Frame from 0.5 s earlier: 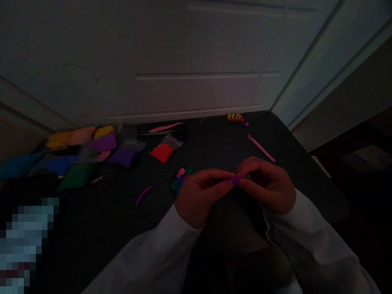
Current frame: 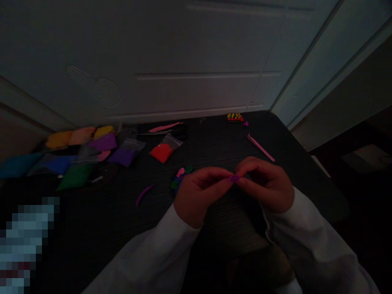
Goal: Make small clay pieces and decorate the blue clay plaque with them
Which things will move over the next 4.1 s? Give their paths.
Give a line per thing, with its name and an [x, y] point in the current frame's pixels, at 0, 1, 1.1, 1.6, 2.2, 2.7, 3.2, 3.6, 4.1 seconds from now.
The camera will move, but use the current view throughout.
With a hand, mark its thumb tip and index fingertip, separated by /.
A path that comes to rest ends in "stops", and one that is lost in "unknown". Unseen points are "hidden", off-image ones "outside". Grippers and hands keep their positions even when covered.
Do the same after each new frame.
small purple clay flower: [234, 179] [235, 178] [235, 179] [237, 180] [235, 181] [223, 169] [222, 168] [210, 166] [130, 215]
left hand: [232, 182]/[231, 175] [232, 182]/[234, 176] [232, 183]/[234, 177] [233, 184]/[235, 179] [233, 184]/[234, 180] [226, 175]/[223, 171] [221, 174]/[217, 165] [211, 174]/[208, 167] [140, 214]/[129, 216]
right hand: [238, 184]/[236, 179] [239, 184]/[238, 179] [239, 184]/[238, 179] [238, 185]/[238, 181] [238, 185]/[237, 182] [241, 177]/[241, 173] [243, 160]/[244, 157] [250, 148]/[251, 147] [249, 146]/[249, 146]

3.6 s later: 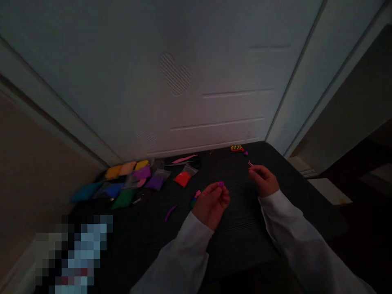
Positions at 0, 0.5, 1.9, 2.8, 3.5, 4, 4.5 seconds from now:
small purple clay flower: [221, 185] [166, 225] [165, 222] [171, 219] [175, 219] [179, 219] [218, 224]
black-handled scissors: [187, 163] [187, 163] [205, 165] [264, 200] [282, 219] [294, 229] [303, 252]
left hand: [222, 189]/[220, 185] [173, 224]/[168, 223] [167, 226]/[164, 223] [171, 221]/[170, 218] [173, 222]/[172, 220] [176, 223]/[174, 220] [218, 232]/[213, 225]
right hand: [249, 171]/[250, 170] [250, 170]/[250, 170] [212, 167]/[212, 164] [278, 204]/[265, 192] [269, 231]/[266, 225] [302, 247]/[291, 227] [319, 281]/[307, 261]

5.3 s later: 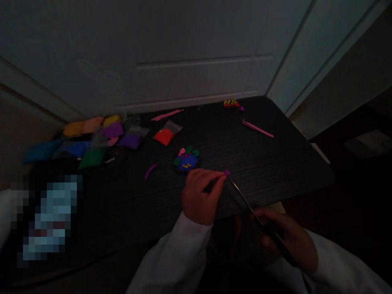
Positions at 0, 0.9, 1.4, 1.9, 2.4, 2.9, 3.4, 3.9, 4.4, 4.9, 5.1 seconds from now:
small purple clay flower: [227, 173] [228, 173] [227, 173] [227, 174] [225, 176] [224, 182] stops
black-handled scissors: [254, 214] [255, 215] [253, 215] [251, 211] [251, 211] [249, 220] [263, 175] [246, 149] stops
left hand: [224, 179]/[224, 175] [225, 180]/[227, 177] [225, 178]/[225, 177] [225, 178]/[226, 177] [222, 180]/[223, 180] [197, 183]/[196, 176] [191, 184]/[189, 186] [154, 174]/[154, 172] [157, 168]/[159, 165] [146, 165]/[149, 164] [139, 162]/[142, 160]
right hand: [259, 239]/[250, 220] [254, 232]/[247, 219] [250, 229]/[246, 219] [248, 224]/[247, 221] [247, 225]/[248, 222] [248, 240]/[252, 231] [271, 189]/[265, 173] [254, 161]/[252, 150] [253, 159]/[252, 149] [253, 158]/[251, 150] [257, 153]/[254, 147]

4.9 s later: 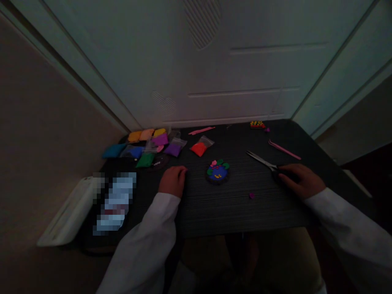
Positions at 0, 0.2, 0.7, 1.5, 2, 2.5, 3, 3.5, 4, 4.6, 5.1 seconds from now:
pink curved-tip tweezers: [285, 150] [285, 150] [287, 148] [308, 173] [303, 173] [297, 180] [289, 174] [286, 178] [287, 180] stops
purple clay strip: hidden hidden [182, 164] [180, 163] [179, 166] [175, 166] [173, 165] [178, 165] stops
left hand: [185, 170]/[186, 170] [181, 167]/[182, 165] [184, 167]/[182, 164] [185, 167]/[181, 158] [181, 165]/[180, 166] [178, 165]/[176, 159] [176, 169]/[177, 162] unknown
right hand: [281, 177]/[278, 168] [285, 172]/[282, 166] [282, 148]/[285, 148] [309, 174]/[307, 168] [297, 176]/[293, 172] [296, 171]/[291, 173] [279, 180]/[280, 175] [277, 184]/[274, 183] [279, 185]/[275, 184] [281, 181]/[278, 181] [281, 177]/[278, 179]

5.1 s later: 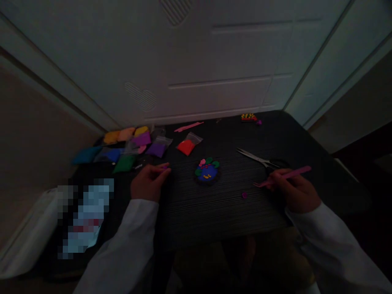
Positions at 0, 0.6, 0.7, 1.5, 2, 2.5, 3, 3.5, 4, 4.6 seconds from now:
purple clay strip: [164, 167] [162, 173] [161, 171] [159, 167] [160, 166] [156, 164] [156, 164] [158, 167] [157, 165] [162, 166]
left hand: [170, 170]/[164, 173] [172, 171]/[166, 172] [170, 170]/[166, 170] [167, 168]/[163, 158] [163, 165]/[164, 163] [156, 166]/[158, 159] [157, 166]/[157, 159] [165, 166]/[163, 161] [156, 164]/[159, 162] [165, 166]/[163, 164]

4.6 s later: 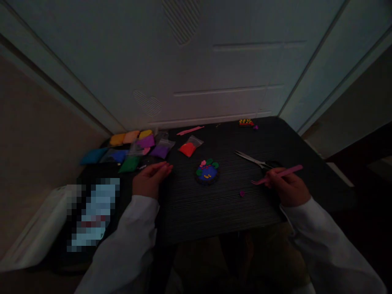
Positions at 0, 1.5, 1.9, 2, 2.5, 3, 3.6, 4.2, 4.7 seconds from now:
purple clay strip: [166, 166] hidden hidden hidden hidden hidden [155, 170] hidden hidden
left hand: [168, 166]/[166, 164] [150, 162]/[157, 172] [160, 164]/[159, 161] [163, 167]/[160, 159] [149, 164]/[153, 167] [159, 164]/[159, 158] [163, 171]/[161, 158] [174, 169]/[174, 164] [182, 173]/[182, 163]

